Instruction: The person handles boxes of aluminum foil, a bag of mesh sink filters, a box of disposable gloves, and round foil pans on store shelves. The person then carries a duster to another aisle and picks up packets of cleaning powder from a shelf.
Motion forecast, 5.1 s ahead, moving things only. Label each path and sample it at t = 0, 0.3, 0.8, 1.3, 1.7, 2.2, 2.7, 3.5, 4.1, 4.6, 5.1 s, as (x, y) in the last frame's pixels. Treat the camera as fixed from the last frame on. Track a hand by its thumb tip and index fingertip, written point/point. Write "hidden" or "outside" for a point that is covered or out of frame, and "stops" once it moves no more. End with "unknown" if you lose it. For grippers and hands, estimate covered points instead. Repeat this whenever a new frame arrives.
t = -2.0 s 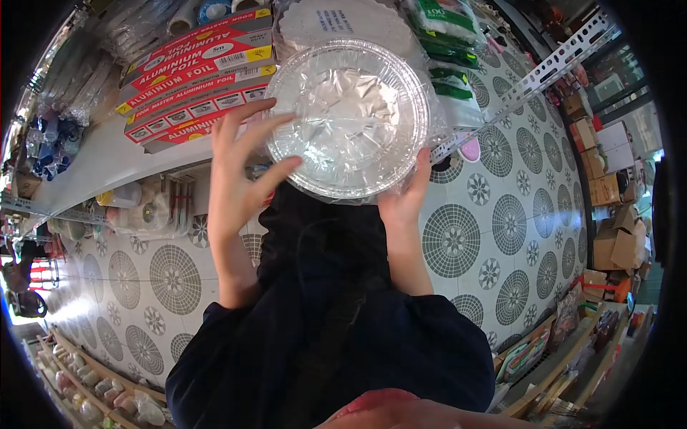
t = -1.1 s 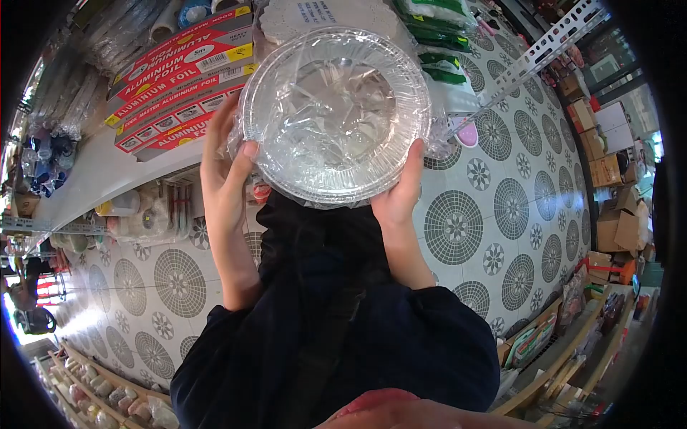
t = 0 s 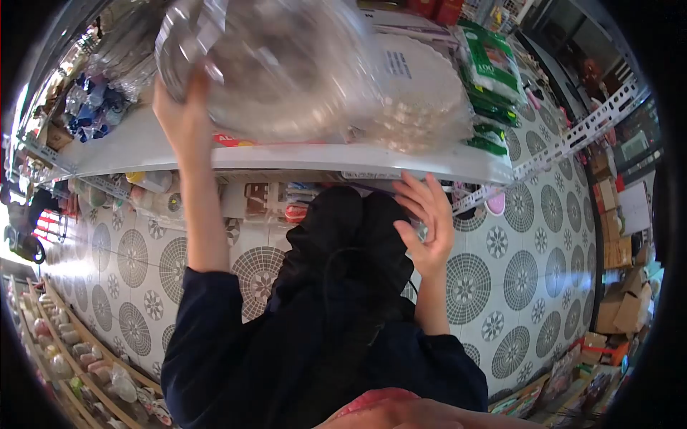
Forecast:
wrapped pack of round foil pans: (268, 62) (349, 124) (421, 140) outside outside (188, 4) (188, 4) hidden hidden hidden hidden
wrapped pack of round foil pans: hidden (189, 3) outside (105, 47) (109, 31) outside outside outside outside hidden hidden
left hand: (200, 68)/(189, 53) (311, 94)/(301, 65) (213, 1)/outside (73, 86)/(69, 83) (79, 76)/(79, 51) (193, 2)/outside outside unknown
right hand: (394, 222)/(428, 174) (420, 221)/(436, 178) (485, 187)/(471, 165) outside outside (299, 21)/(305, 12) (282, 77)/(282, 52) unknown

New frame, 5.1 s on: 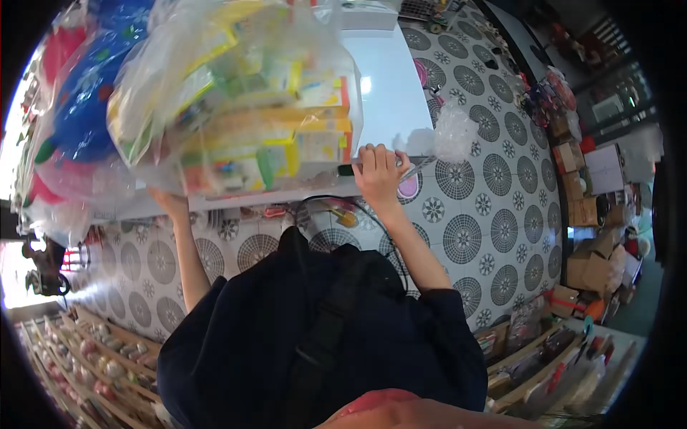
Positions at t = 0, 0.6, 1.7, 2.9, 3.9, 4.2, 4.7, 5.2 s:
red, yellow and green duster: hidden hidden hidden hidden (413, 405) (425, 403) (534, 327) (570, 190)
left hand: (174, 183)/(162, 173) (177, 177)/(160, 170) (332, 195)/(323, 189) (463, 347)/(462, 342) (424, 323)/(423, 318) (431, 276)/(431, 272) (499, 215)/(499, 212) (519, 151)/(517, 147)
right hand: (362, 159)/(364, 154) (362, 162)/(364, 155) (533, 284)/(545, 276) (386, 409)/(385, 412) (400, 404)/(396, 405) (398, 398)/(391, 399) (521, 324)/(515, 322) (567, 226)/(560, 227)

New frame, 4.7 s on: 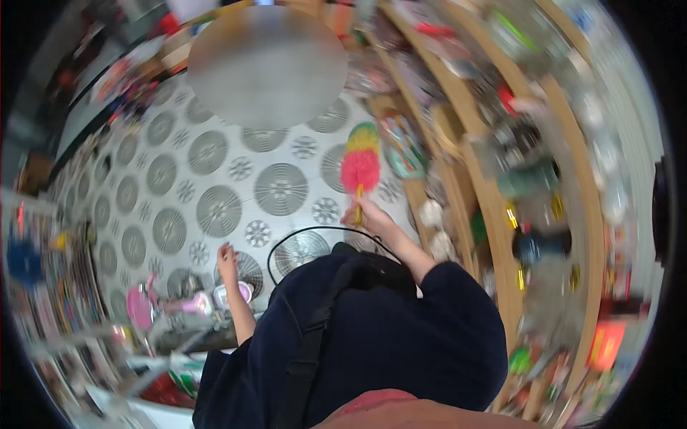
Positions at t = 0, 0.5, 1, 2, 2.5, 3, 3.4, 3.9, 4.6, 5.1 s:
red, yellow and green duster: (361, 163) (160, 154) (91, 185) (43, 239) (42, 278) (43, 311) (43, 329) (46, 345) (49, 364) (61, 383)
left hand: (230, 249)/(228, 244) (157, 237)/(155, 235) (128, 267)/(129, 267) (63, 300)/(64, 301) (84, 338)/(86, 340) (68, 363)/(70, 364) (76, 382)/(78, 383) (84, 413)/(85, 413) unknown
right hand: (356, 195)/(353, 208) (206, 161)/(212, 168) (113, 180)/(122, 183) (54, 230)/(57, 231) (48, 270)/(51, 271) (47, 304)/(49, 304) (48, 326)/(49, 326) (56, 351)/(59, 353) (61, 369)/(62, 368) (71, 386)/(72, 385)

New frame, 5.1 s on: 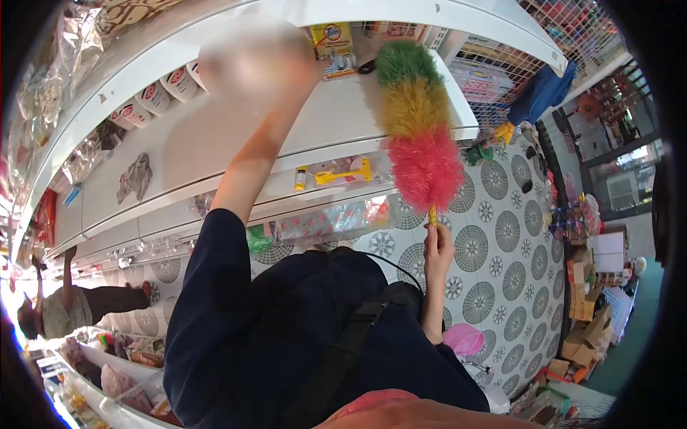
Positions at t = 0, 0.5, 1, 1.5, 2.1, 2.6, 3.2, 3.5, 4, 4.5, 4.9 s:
red, yellow and green duster: (419, 134) (454, 92) (462, 115) (387, 131) (458, 108) (415, 85) (424, 76) stops
yellow cleaning powder packet: (334, 50) (348, 57) (345, 60) (360, 66) (362, 66) (359, 62) (340, 51) (336, 47) (333, 52) (381, 91) (389, 96)
left hand: (330, 61)/(314, 54) (327, 58)/(324, 52) (328, 59)/(328, 54) (340, 64)/(344, 59) (346, 66)/(347, 61) (341, 63)/(343, 55) (326, 56)/(327, 52) (323, 54)/(323, 49) (321, 54)/(324, 48) (346, 65)/(345, 61) (339, 51)/(298, 46)
right hand: (429, 227)/(428, 228) (454, 181)/(456, 178) (454, 197)/(449, 196) (425, 205)/(413, 211) (460, 188)/(444, 189) (388, 133)/(385, 140) (417, 263)/(452, 235) (418, 284)/(451, 266) (383, 137)/(401, 144) (406, 100)/(404, 99) (414, 111)/(413, 110)

